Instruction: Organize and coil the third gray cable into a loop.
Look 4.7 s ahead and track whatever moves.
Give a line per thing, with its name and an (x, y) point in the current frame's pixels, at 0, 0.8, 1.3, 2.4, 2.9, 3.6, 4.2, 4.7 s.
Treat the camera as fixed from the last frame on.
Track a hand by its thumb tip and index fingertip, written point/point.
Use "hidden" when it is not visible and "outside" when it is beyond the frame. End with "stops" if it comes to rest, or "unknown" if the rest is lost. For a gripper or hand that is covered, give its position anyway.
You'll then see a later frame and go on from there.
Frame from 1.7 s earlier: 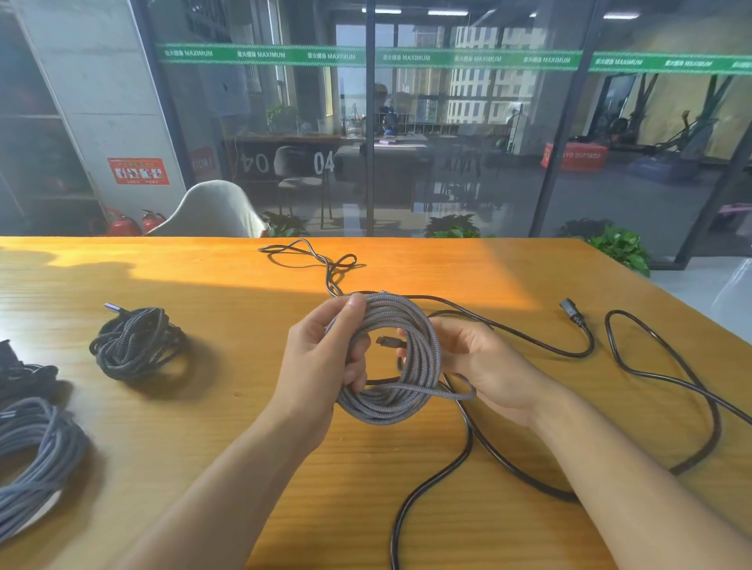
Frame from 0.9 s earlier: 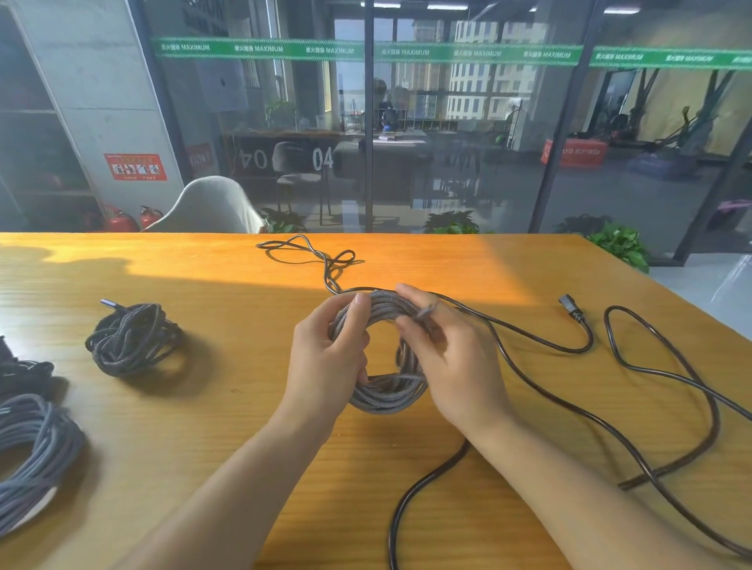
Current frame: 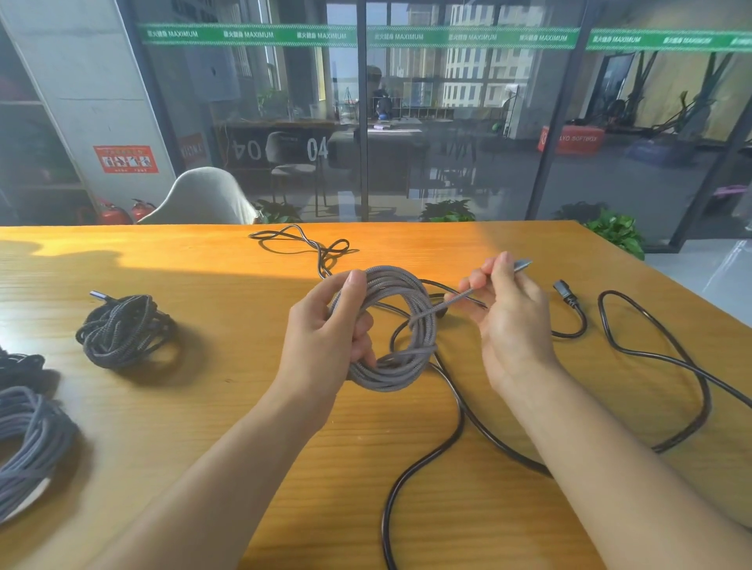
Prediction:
gray braided cable: (388, 329) (388, 341) (374, 341) (360, 335) (370, 340) (365, 334) (363, 335) (371, 343)
left hand: (360, 274)/(381, 286) (357, 281)/(380, 302) (355, 285)/(368, 300) (336, 278)/(354, 295) (341, 278)/(359, 314) (331, 280)/(344, 312) (328, 280)/(348, 307) (346, 287)/(363, 307)
right hand: (502, 256)/(478, 274) (449, 282)/(449, 280) (359, 345)/(361, 334) (371, 316)/(380, 283) (388, 338)/(379, 289) (412, 304)/(396, 292) (411, 310)/(409, 294) (379, 325)/(387, 304)

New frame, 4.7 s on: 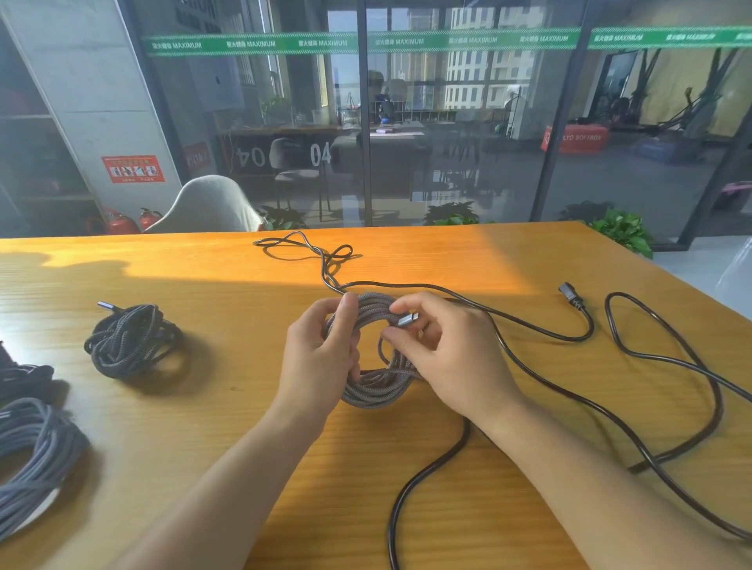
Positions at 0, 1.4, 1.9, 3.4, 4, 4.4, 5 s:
gray braided cable: (375, 350) (369, 349) (368, 340) (398, 355) (400, 365) (396, 361) (401, 353)
left hand: (349, 294)/(366, 313) (339, 286)/(350, 317) (325, 281)/(343, 308) (369, 301)/(394, 319) (389, 336)/(391, 302) (375, 329)/(383, 316) (394, 333)/(392, 341)
right hand: (383, 332)/(391, 310) (419, 311)/(426, 311) (418, 307)/(417, 318) (396, 339)/(403, 292) (397, 338)/(403, 302) (393, 339)/(405, 325) (397, 333)/(417, 315)

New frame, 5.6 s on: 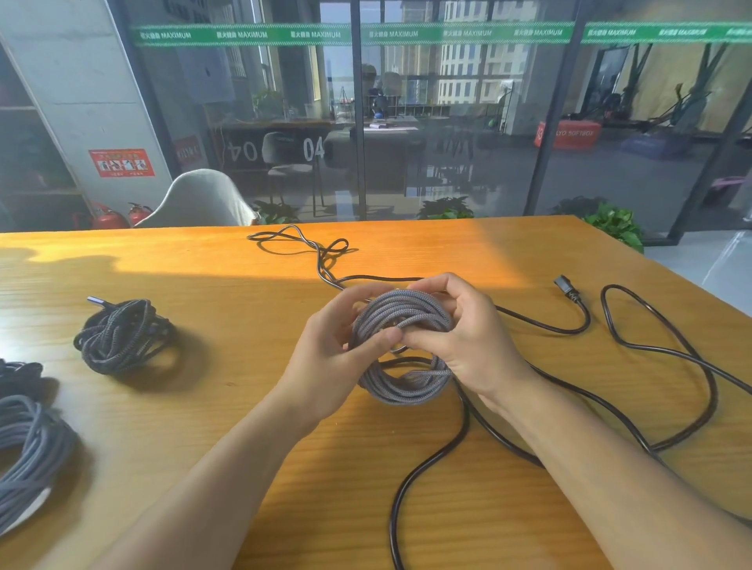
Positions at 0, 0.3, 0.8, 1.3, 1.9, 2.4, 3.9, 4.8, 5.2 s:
gray braided cable: (402, 347) (389, 343) (392, 345) (400, 352) (388, 342) (384, 334) (385, 331) stops
left hand: (398, 330)/(393, 289) (385, 320)/(380, 284) (391, 329)/(385, 288) (400, 335)/(399, 292) (389, 323)/(387, 281) (385, 317)/(375, 279) (385, 325)/(378, 291) (390, 322)/(393, 304) (380, 322)/(378, 292)
right hand: (395, 334)/(410, 295) (426, 307)/(395, 307) (423, 296)/(394, 301) (423, 295)/(397, 311) (414, 297)/(397, 288) (413, 290)/(389, 289) (420, 282)/(392, 287) (412, 276)/(393, 291) (418, 280)/(389, 288)

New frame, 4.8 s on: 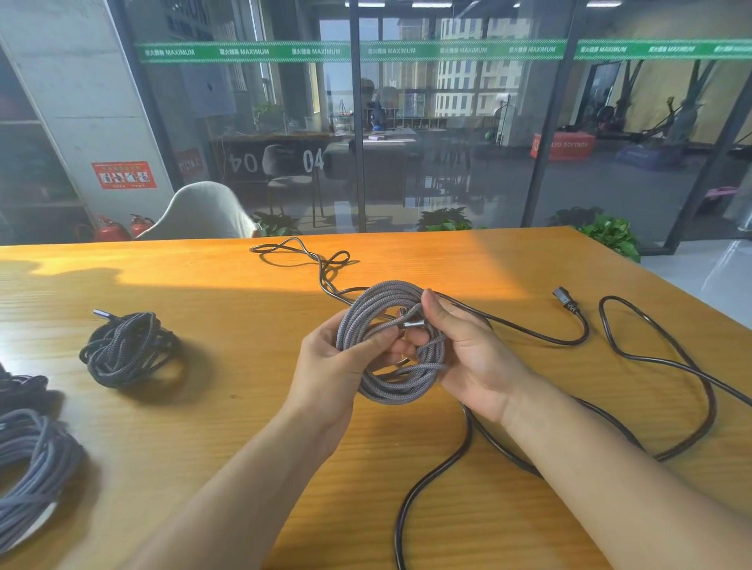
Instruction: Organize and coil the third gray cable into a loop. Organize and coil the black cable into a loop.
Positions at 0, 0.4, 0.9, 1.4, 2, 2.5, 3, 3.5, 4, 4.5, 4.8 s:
gray braided cable: (391, 342) (387, 340) (370, 357) (332, 386) (249, 455) (210, 424) (197, 372) (192, 342) (202, 345) stops
black power cable: (654, 396) (654, 396) (654, 396) (654, 396) (654, 396) (654, 396) (654, 396) (654, 396) (589, 390) (589, 372) (575, 365)
left hand: (394, 335)/(397, 318) (384, 335)/(382, 306) (371, 348)/(365, 321) (339, 379)/(321, 328) (259, 451)/(227, 374) (199, 433)/(174, 386) (197, 391)/(160, 352) (201, 357)/(163, 332) (335, 341)/(312, 314) (361, 314)/(322, 295) (366, 294)/(386, 297)
right hand: (416, 290)/(396, 304) (421, 293)/(392, 301) (397, 339)/(393, 323) (362, 364)/(359, 348) (288, 419)/(289, 355) (241, 423)/(259, 360) (215, 374)/(237, 330) (233, 347)/(244, 299) (376, 372)/(376, 352) (449, 288)/(437, 291) (424, 308)/(411, 312)

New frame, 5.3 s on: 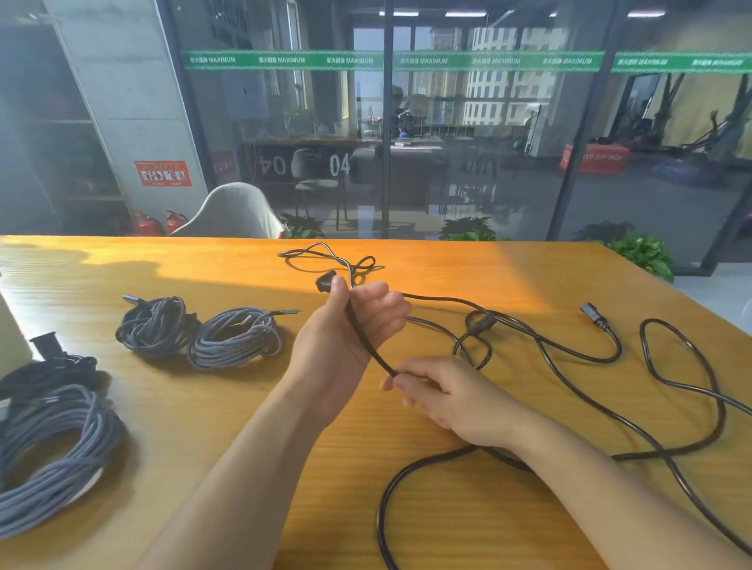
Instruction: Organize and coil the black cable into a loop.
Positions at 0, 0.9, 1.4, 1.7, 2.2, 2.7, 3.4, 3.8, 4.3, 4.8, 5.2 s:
black power cable: (576, 394) (540, 371) (526, 366) (469, 364) (452, 354) (455, 349) (416, 335) (404, 360) (405, 354) (451, 346) (428, 349)
left hand: (342, 276)/(394, 296) (415, 319)/(452, 347) (381, 301)/(415, 318) (325, 272)/(343, 289) (399, 300)/(374, 343) (431, 329)/(419, 377) (366, 289)/(384, 328) (364, 282)/(372, 311) (363, 279)/(351, 318) (454, 349)/(431, 389) (423, 309)/(419, 363)
right hand: (396, 376)/(387, 395) (455, 315)/(435, 324) (413, 341)/(407, 341) (410, 375)/(407, 408) (466, 364)/(474, 379) (453, 305)/(447, 326) (430, 336)/(433, 362) (406, 386)/(389, 411) (497, 387)/(500, 407) (454, 308)/(487, 339) (442, 334)/(414, 317)

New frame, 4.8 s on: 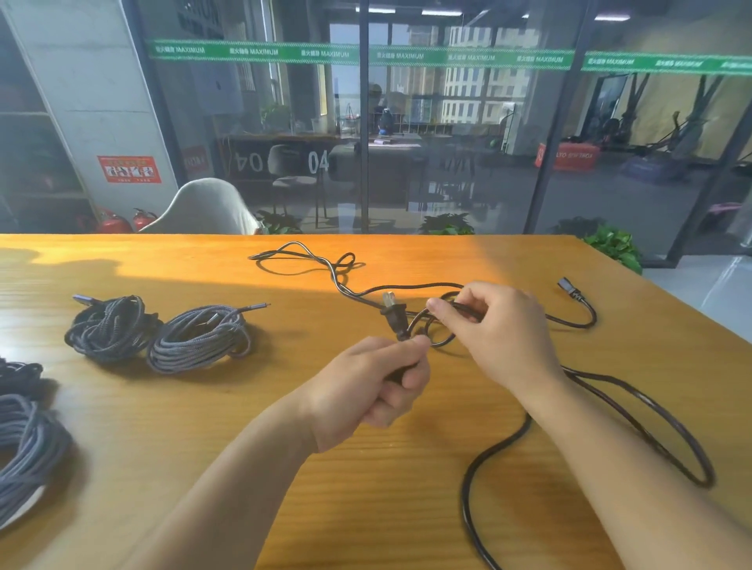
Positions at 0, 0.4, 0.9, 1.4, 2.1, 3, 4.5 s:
black power cable: (423, 337) (401, 341) (402, 346) (387, 343) (365, 340) (322, 306) (357, 325)
left hand: (428, 341)/(404, 384) (396, 300)/(393, 357) (392, 304)/(390, 359) (388, 313)/(393, 358) (338, 271)/(339, 311) (267, 249)/(262, 291) (358, 279)/(372, 340)
right hand: (429, 300)/(463, 330) (416, 327)/(387, 309) (402, 353)/(418, 317) (387, 368)/(413, 334) (381, 373)/(396, 406) (442, 395)/(444, 405) (380, 374)/(367, 340)

